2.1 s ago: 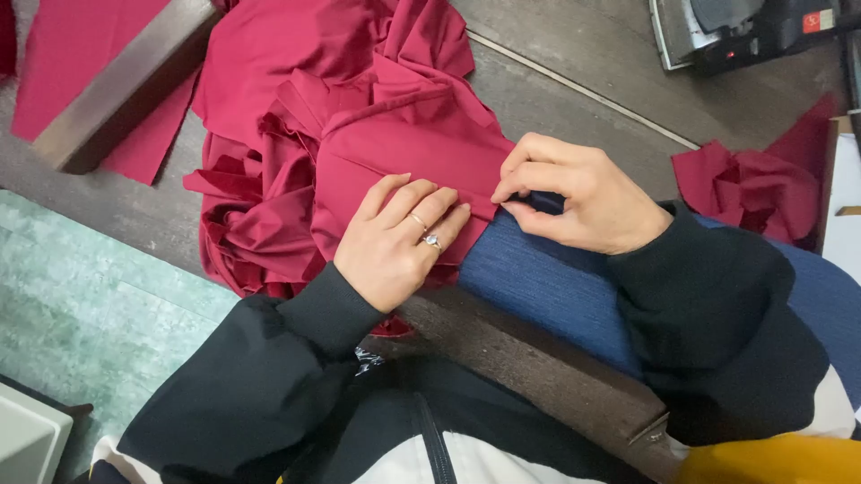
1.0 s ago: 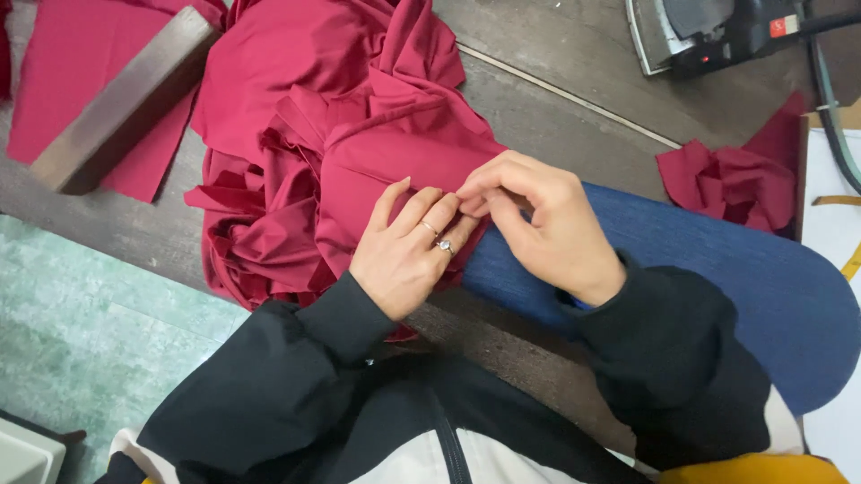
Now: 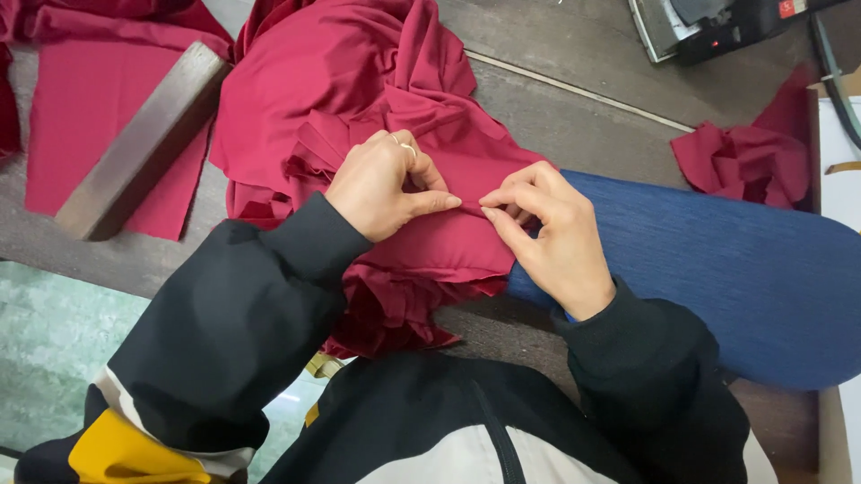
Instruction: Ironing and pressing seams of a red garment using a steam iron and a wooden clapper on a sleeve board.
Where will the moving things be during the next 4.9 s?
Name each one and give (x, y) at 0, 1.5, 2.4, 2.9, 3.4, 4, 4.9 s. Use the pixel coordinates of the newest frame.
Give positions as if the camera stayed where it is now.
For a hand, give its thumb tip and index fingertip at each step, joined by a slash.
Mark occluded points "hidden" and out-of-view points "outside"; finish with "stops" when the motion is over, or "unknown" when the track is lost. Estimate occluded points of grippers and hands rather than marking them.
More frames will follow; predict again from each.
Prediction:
left hand: (451, 205)/(439, 198) (438, 214)/(435, 196) (434, 205)/(432, 197) (434, 203)/(430, 196) (440, 199)/(433, 195) (439, 203)/(430, 198) (399, 183)/(394, 181)
right hand: (490, 210)/(482, 204) (479, 219)/(467, 209) (479, 213)/(471, 207) (480, 213)/(475, 208) (481, 212)/(475, 204) (478, 218)/(467, 199) (470, 220)/(452, 206)

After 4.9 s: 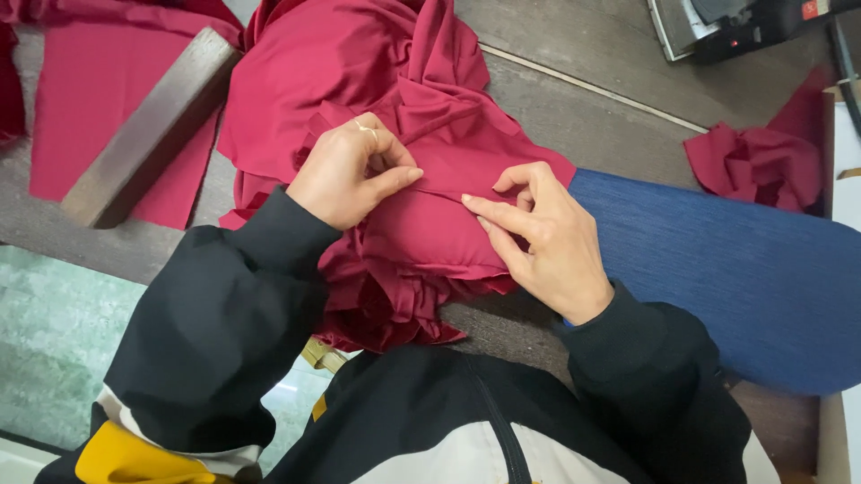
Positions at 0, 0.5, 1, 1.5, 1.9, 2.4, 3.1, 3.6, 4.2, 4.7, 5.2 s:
red garment: (390, 114) (396, 119) (401, 123) (402, 123) (368, 149) (369, 157) stops
steam iron: (733, 24) (733, 24) (733, 24) (733, 24) (733, 24) (733, 24) (733, 24) outside (840, 98) (697, 275) (664, 267)
left hand: (414, 178)/(409, 175) (432, 194)/(421, 181) (432, 195)/(422, 182) (422, 198)/(422, 180) (436, 203)/(466, 177) (460, 250)/(480, 198) (482, 263)/(517, 217) (489, 269)/(520, 212) (490, 255)/(512, 209) (491, 263)/(517, 212) (481, 263)/(504, 211)
right hand: (486, 217)/(469, 202) (486, 218)/(469, 204) (488, 217)/(468, 203) (488, 217)/(468, 203) (490, 218)/(475, 205) (542, 197)/(505, 172) (718, 39)/(699, 33) outside outside (733, 278)/(733, 257) (681, 273)/(685, 241)

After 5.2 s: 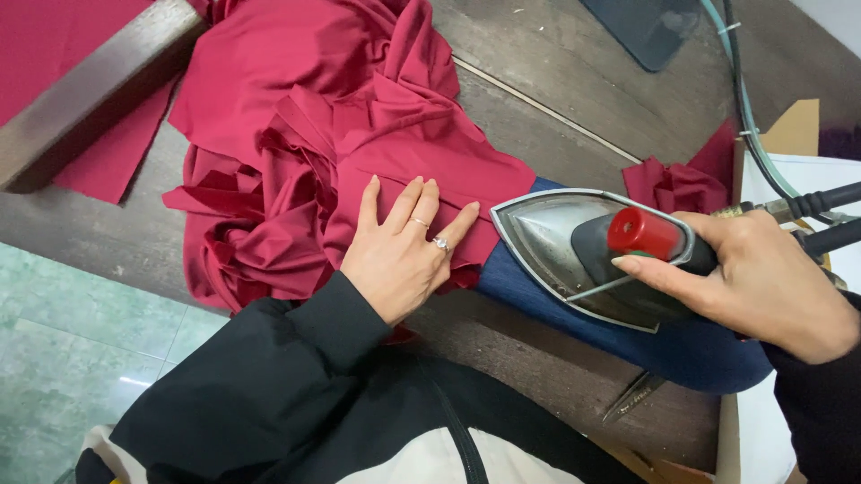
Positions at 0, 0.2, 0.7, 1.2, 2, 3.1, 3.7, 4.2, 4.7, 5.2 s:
steam iron: (619, 255) (603, 248) (562, 218) (539, 211) (471, 196) (590, 238) (751, 160) (646, 38) (661, 39) (661, 39)
wooden clapper block: (97, 97) (97, 97) (97, 97) (97, 97) (97, 97) (251, 63) (414, 188) (420, 206) (446, 124) (423, 169)
left hand: (450, 252)/(477, 202) (428, 241)/(447, 194) (394, 214)/(410, 173) (347, 164)/(342, 177) (361, 162)/(358, 174) (270, 125)/(263, 34) (438, 236)/(478, 168) (440, 249)/(437, 185) (413, 169)/(389, 96) (449, 213)/(454, 124)
right hand: (629, 267)/(632, 241) (616, 258)/(629, 232) (576, 237)/(628, 205) (554, 224)/(577, 185) (467, 182)/(491, 167) (600, 237)/(620, 234) (779, 82)/(834, 145) (665, 1)/outside (744, 28)/(738, 35) (689, 222)/(662, 224)

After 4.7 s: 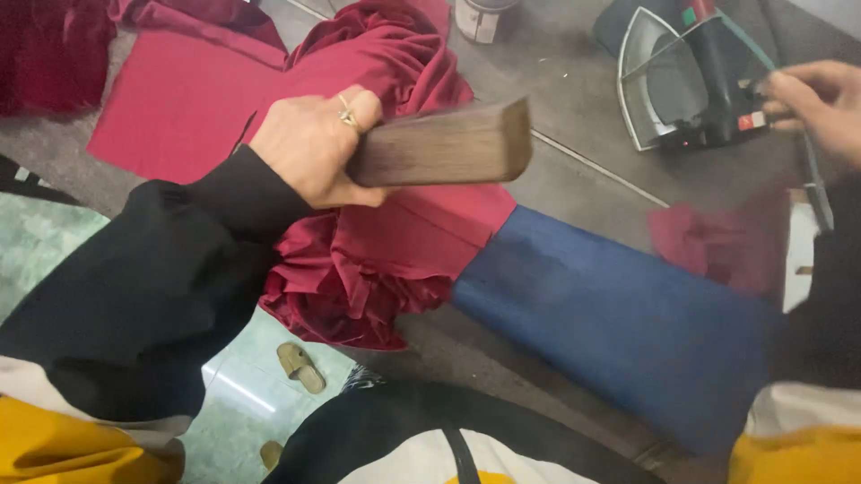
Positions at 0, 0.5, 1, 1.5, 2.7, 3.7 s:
red garment: (377, 202) (377, 202) (377, 202) (377, 202) (335, 148) (333, 161)
wooden clapper block: (397, 151) (380, 186) (196, 93) (174, 126) stops
left hand: (387, 189)/(363, 128) (425, 232)/(431, 154) (224, 120)/(185, 78) (316, 160)/(313, 116) (246, 171)/(302, 151) (248, 208)/(279, 205)
right hand: (770, 74)/(768, 82) (651, 260)/(632, 261) (581, 251)/(573, 244) (499, 190)/(504, 183) (203, 309)/(218, 266) (255, 343)/(246, 313)

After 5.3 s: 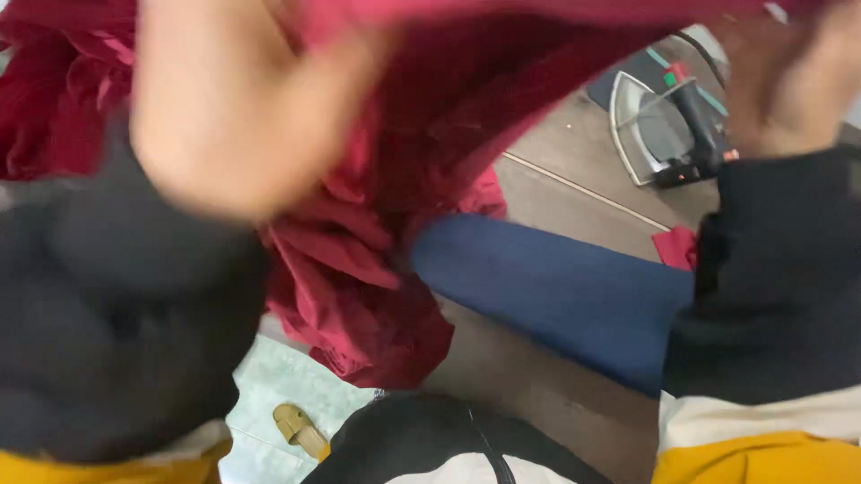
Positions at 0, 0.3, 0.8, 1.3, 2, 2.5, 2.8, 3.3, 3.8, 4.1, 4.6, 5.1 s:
red garment: (417, 121) (477, 229) (456, 234) (454, 230) (330, 175) (358, 239) (445, 253) (443, 257) (433, 260) (429, 260) (387, 277) (426, 255)
left hand: (370, 7)/(376, 5) (590, 390)/(590, 342) (434, 259)/(435, 252) (488, 337)/(469, 299) (179, 205)/(176, 150) (201, 38)/outside (457, 188)/(432, 208) (466, 224)/(474, 223) (442, 231)/(447, 227) (434, 235)/(441, 229) (321, 281)/(276, 327) (460, 213)/(456, 209)
right hand: outside (758, 154)/(736, 138) (720, 248)/(705, 243) (598, 235)/(570, 220) (450, 57)/(468, 83) (601, 300)/(570, 282) (715, 366)/(703, 382) (655, 382)/(647, 373) (656, 379)/(645, 363) (652, 377)/(642, 361) (632, 473)/(615, 473) (679, 373)/(681, 393)

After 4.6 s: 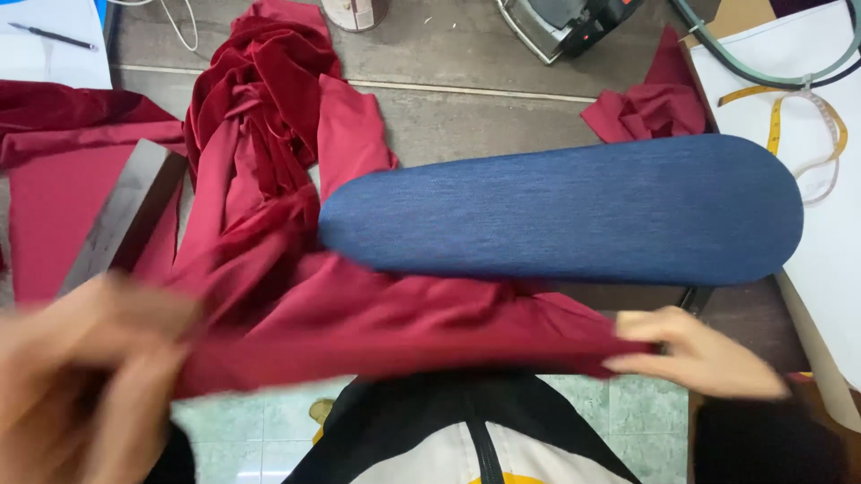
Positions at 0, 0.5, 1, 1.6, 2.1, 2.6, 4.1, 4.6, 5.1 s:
red garment: (296, 282) (353, 228) (360, 222) (360, 223) (340, 253) (346, 259) (335, 264) (345, 245) (267, 222)
steam iron: (565, 21) (565, 21) (565, 21) (565, 21) outside (643, 114) (521, 215) (668, 70) outside
left hand: (179, 340)/(156, 407) (360, 176)/(356, 172) (359, 178)/(352, 172) (361, 189)/(346, 191) (363, 182)/(350, 187) (343, 197)/(350, 173) (328, 203)/(339, 207) (333, 229)/(343, 220) (337, 237)/(346, 220)
right hand: (608, 370)/(595, 374) (635, 249)/(643, 267) (539, 267)/(532, 221) outside outside (687, 63)/(730, 101) (507, 218)/(565, 205) outside/(727, 16) outside

